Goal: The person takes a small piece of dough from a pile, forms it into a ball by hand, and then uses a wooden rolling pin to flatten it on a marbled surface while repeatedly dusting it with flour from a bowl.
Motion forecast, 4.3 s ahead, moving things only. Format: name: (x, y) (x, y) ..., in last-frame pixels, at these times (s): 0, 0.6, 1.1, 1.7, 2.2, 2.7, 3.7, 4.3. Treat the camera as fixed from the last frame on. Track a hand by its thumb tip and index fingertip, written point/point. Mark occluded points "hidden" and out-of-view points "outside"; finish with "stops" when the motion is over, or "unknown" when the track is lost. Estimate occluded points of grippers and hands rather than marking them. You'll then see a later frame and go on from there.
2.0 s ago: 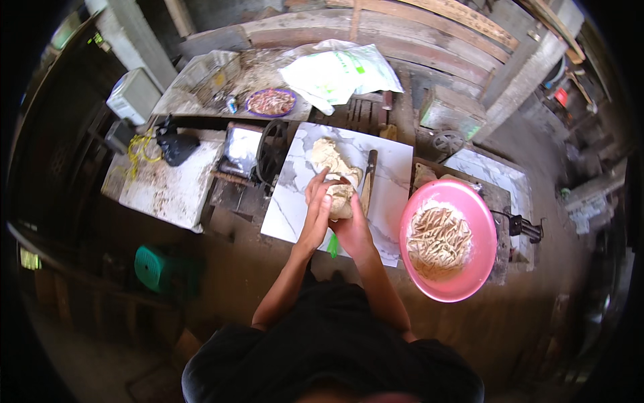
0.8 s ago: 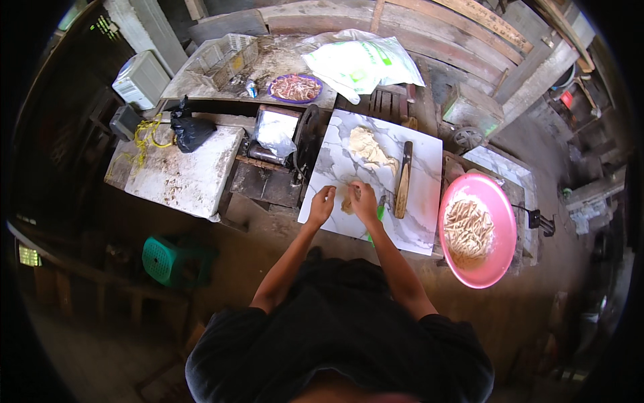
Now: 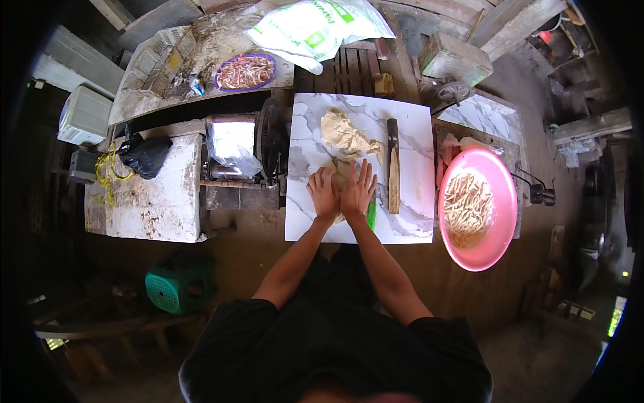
hand-sized lump of pale dough: (340, 183) (342, 200) (342, 179) (334, 186) (333, 170) (337, 188) (331, 175) (326, 176)
left hand: (334, 187)/(333, 173) (341, 193)/(336, 174) (341, 185)/(338, 171) (325, 189)/(322, 178) (330, 164)/(323, 153) (329, 190)/(319, 171) (331, 181)/(333, 166) (319, 185)/(323, 174)
right hand: (347, 187)/(355, 166) (352, 189)/(361, 165) (346, 183)/(353, 167) (341, 202)/(338, 186) (346, 175)/(346, 167) (344, 195)/(357, 173) (337, 185)/(336, 172) (331, 187)/(330, 175)

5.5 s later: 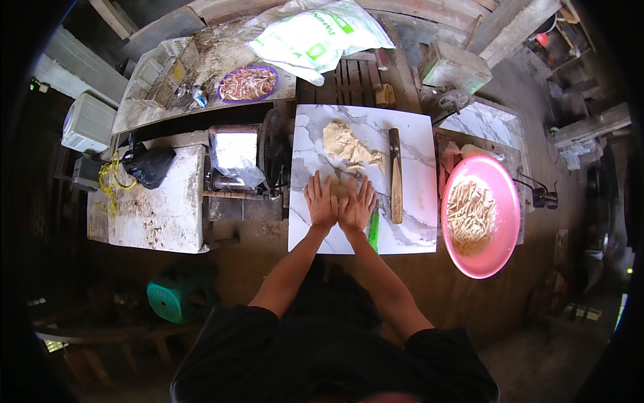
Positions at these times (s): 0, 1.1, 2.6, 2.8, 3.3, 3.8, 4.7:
hand-sized lump of pale dough: (340, 194) (340, 182) (337, 178) (337, 177) (342, 178) (347, 178) (345, 183)
left hand: (334, 199)/(328, 179) (339, 193)/(335, 177) (333, 192)/(334, 181) (333, 191)/(334, 185) (340, 183)/(336, 184) (328, 170)/(327, 167) (343, 179)/(344, 174)
right hand: (342, 201)/(351, 181) (342, 194)/(346, 180) (344, 192)/(341, 180) (346, 192)/(342, 180) (344, 183)/(350, 173) stops

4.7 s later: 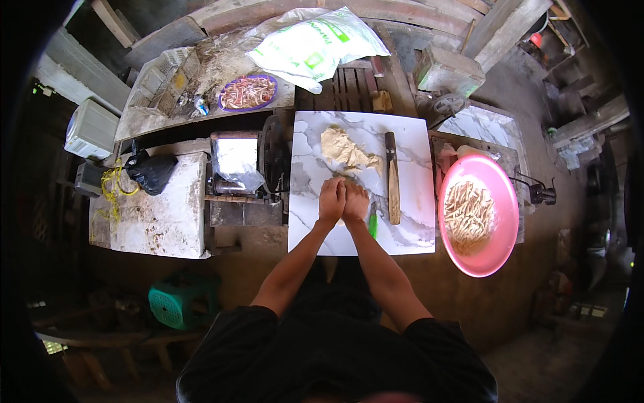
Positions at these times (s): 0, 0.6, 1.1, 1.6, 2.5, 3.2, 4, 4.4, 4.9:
hand-sized lump of pale dough: (344, 191) (349, 222) (339, 194) (340, 194) (344, 196) (346, 214) (345, 186) (341, 199) (342, 204)
left hand: (342, 188)/(343, 183) (350, 214)/(351, 209) (337, 190)/(338, 182) (323, 186)/(324, 180) (334, 197)/(335, 188) (341, 206)/(341, 200) (342, 204)/(343, 182) (341, 212)/(338, 201) (340, 204)/(340, 195)
right hand: (340, 194)/(343, 192) (343, 220)/(348, 217) (337, 194)/(341, 189) (329, 219)/(337, 197) (350, 203)/(356, 189) (353, 208)/(362, 191) (346, 201)/(350, 183) (346, 212)/(347, 197) (344, 208)/(345, 207)

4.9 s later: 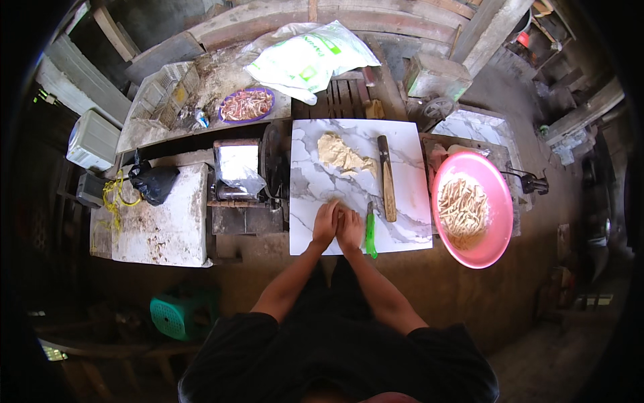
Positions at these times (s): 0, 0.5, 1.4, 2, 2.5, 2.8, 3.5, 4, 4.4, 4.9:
hand-sized lump of pale dough: (339, 214) (343, 215) (342, 216) (341, 196) (362, 205) (377, 205) (362, 199) (364, 194) (370, 196) (361, 196)
left hand: (338, 213)/(338, 204) (338, 213)/(337, 196) (339, 227)/(339, 218) (352, 195)/(340, 184) (371, 198)/(369, 192) (361, 184)/(369, 173) (356, 179)/(363, 188) (366, 187)/(373, 180) (370, 189)/(377, 183) (357, 186)/(360, 189)
right hand: (342, 217)/(343, 216) (348, 219)/(355, 201) (345, 226)/(348, 214) (349, 212)/(350, 204) (364, 217)/(376, 188) (386, 200)/(382, 192) (367, 205)/(378, 187) (371, 196)/(364, 183) (372, 205)/(369, 187) (375, 198)/(378, 191)

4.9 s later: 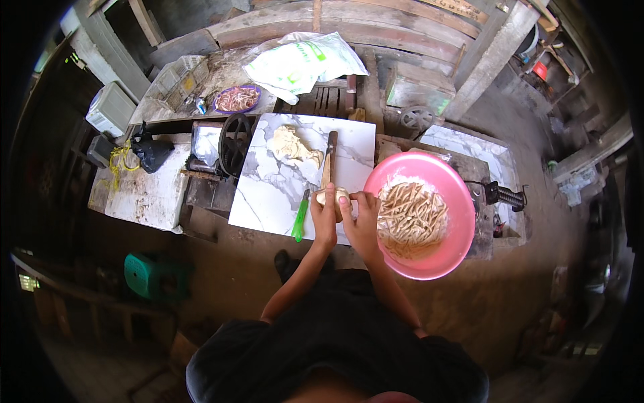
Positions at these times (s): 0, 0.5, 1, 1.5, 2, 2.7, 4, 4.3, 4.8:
hand-sized lump of pale dough: (334, 200) (318, 202) (265, 223) (284, 220) (288, 213) (315, 188) (304, 195) (299, 191) (301, 198)
small scrap of pale dough: hidden hidden (349, 197) (325, 196) (332, 202) hidden hidden hidden hidden
left hand: (330, 190)/(336, 194) (324, 191)/(324, 198) (254, 206)/(263, 206) (285, 211)/(288, 206) (295, 205)/(297, 205) (298, 176)/(323, 174) (313, 196)/(310, 183) (293, 183)/(303, 183) (288, 182)/(302, 178)
right hand: (346, 204)/(353, 199) (330, 193)/(334, 202) (359, 184)/(350, 194) (320, 204)/(324, 197) (331, 213)/(332, 199) (312, 192)/(322, 175) (327, 195)/(319, 181) (321, 187)/(321, 174) (308, 192)/(306, 179)

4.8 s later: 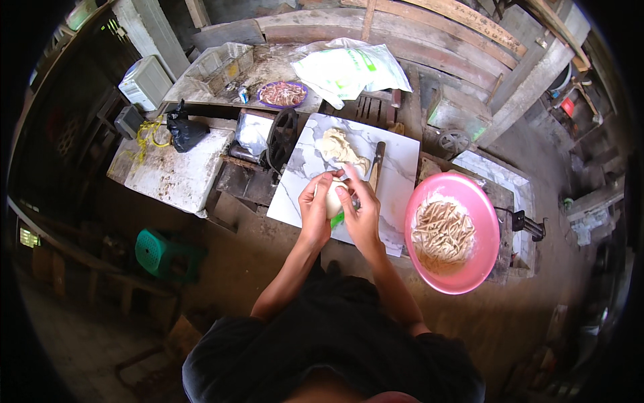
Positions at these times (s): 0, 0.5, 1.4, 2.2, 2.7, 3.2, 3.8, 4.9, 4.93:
hand-sized lump of pale dough: (334, 198) (345, 203) (341, 204) (338, 208) (319, 214) (332, 213) (340, 212) (343, 217) (342, 218)
left hand: (324, 181)/(337, 179) (338, 181)/(341, 194) (334, 184)/(349, 173) (332, 188)/(345, 190) (322, 202)/(330, 203) (329, 196)/(326, 208) (329, 206)/(331, 205) (339, 225)/(338, 212) (338, 225)/(337, 212)
right hand: (342, 194)/(342, 181) (346, 200)/(349, 194) (348, 206)/(346, 195) (345, 207)/(347, 188) (331, 224)/(330, 210) (333, 207)/(333, 204) (343, 208)/(347, 193) (343, 234)/(354, 219) (341, 236)/(352, 220)

